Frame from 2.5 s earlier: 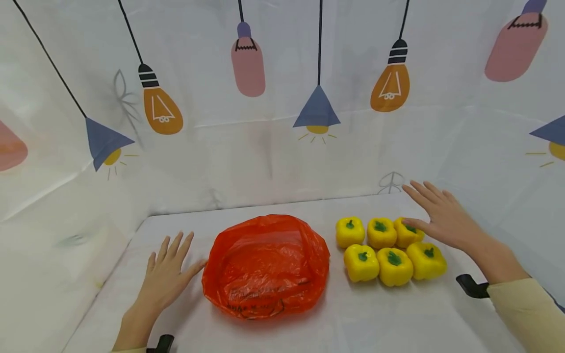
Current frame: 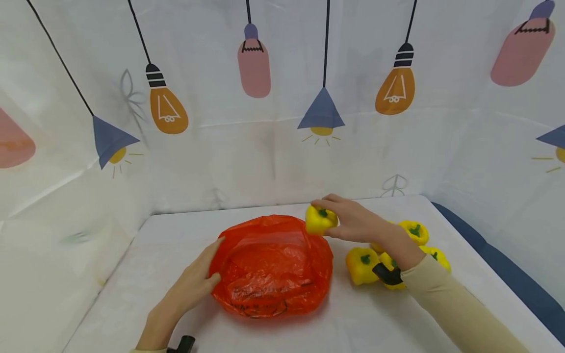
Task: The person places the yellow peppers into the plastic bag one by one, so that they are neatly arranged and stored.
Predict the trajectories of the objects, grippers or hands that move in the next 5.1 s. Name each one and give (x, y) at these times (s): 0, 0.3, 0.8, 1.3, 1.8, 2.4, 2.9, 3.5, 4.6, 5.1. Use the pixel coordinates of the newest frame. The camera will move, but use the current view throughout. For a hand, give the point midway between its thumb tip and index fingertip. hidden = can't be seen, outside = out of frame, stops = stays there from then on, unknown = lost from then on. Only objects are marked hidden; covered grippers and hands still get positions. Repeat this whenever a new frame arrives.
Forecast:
yellow bell pepper: (320, 220) (300, 223) (262, 245) (246, 249) stops
yellow bell pepper: (385, 234) (385, 234) (385, 234) (385, 234) (385, 234) (385, 234) (385, 234) (385, 234) (366, 228) (347, 220)
right hand: (318, 220) (298, 224) (258, 247) (240, 251) (242, 252) (266, 243) (313, 223) (368, 229) (364, 230) (343, 222)

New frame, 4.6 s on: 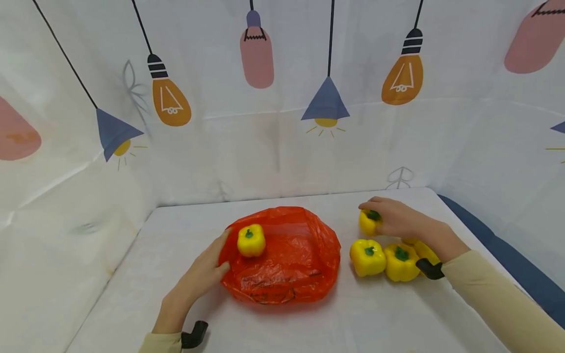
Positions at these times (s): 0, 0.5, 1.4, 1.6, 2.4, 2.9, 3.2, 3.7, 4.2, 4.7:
yellow bell pepper: (371, 222) (351, 214) (288, 229) (282, 232) (276, 239) stops
right hand: (368, 223) (348, 215) (286, 229) (279, 232) (270, 239) (280, 236) (292, 235) (321, 232) (354, 252) (361, 259)

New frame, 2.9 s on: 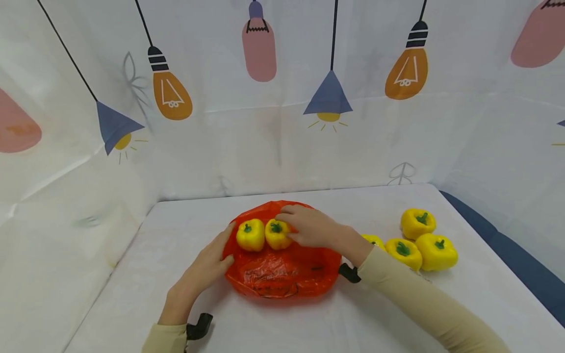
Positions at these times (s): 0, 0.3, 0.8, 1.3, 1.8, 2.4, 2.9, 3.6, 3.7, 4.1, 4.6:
yellow bell pepper: (373, 244) (373, 244) (373, 244) (373, 244) (368, 254) (354, 228) (323, 212) (304, 228) stops
right hand: (282, 231) (294, 230) (323, 228) (356, 248) (363, 254) (350, 230) (318, 212) (300, 230) (301, 228) (304, 227) (309, 223)

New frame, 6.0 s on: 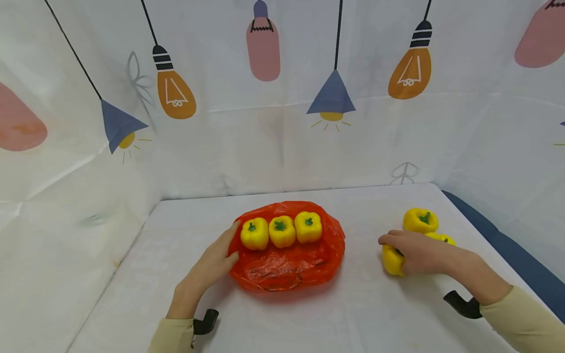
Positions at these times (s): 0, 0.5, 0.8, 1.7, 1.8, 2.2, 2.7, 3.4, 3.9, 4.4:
yellow bell pepper: (394, 258) (372, 238) (355, 226) (283, 252) (276, 256) (259, 260) (250, 261) stops
right hand: (393, 261) (370, 242) (353, 230) (279, 255) (273, 258) (253, 263) (251, 271) (258, 267) (296, 246) (345, 229)

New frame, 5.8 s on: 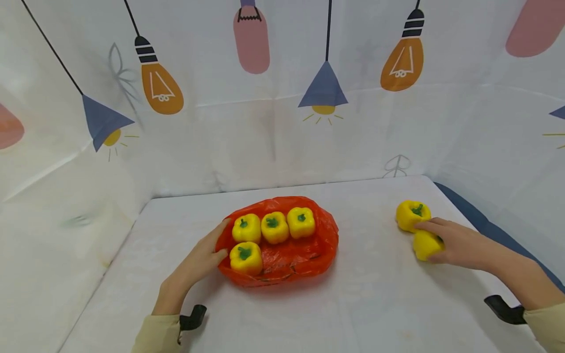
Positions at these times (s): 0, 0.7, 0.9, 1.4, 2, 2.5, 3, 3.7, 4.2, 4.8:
yellow bell pepper: (428, 244) (416, 241) (408, 236) (390, 222) (353, 210) (314, 222) (282, 243) (275, 252) stops
right hand: (424, 248) (416, 242) (408, 238) (390, 224) (351, 213) (312, 222) (279, 246) (272, 252) (312, 226) (385, 205)

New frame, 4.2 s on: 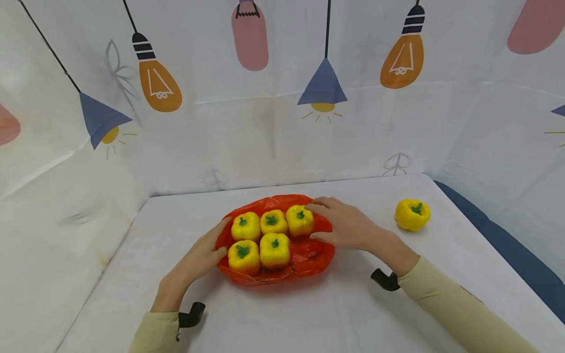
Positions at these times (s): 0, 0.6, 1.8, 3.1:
yellow bell pepper: (412, 215) (412, 215) (377, 215) (304, 240)
right hand: (311, 224) (384, 204) (378, 214) (303, 241)

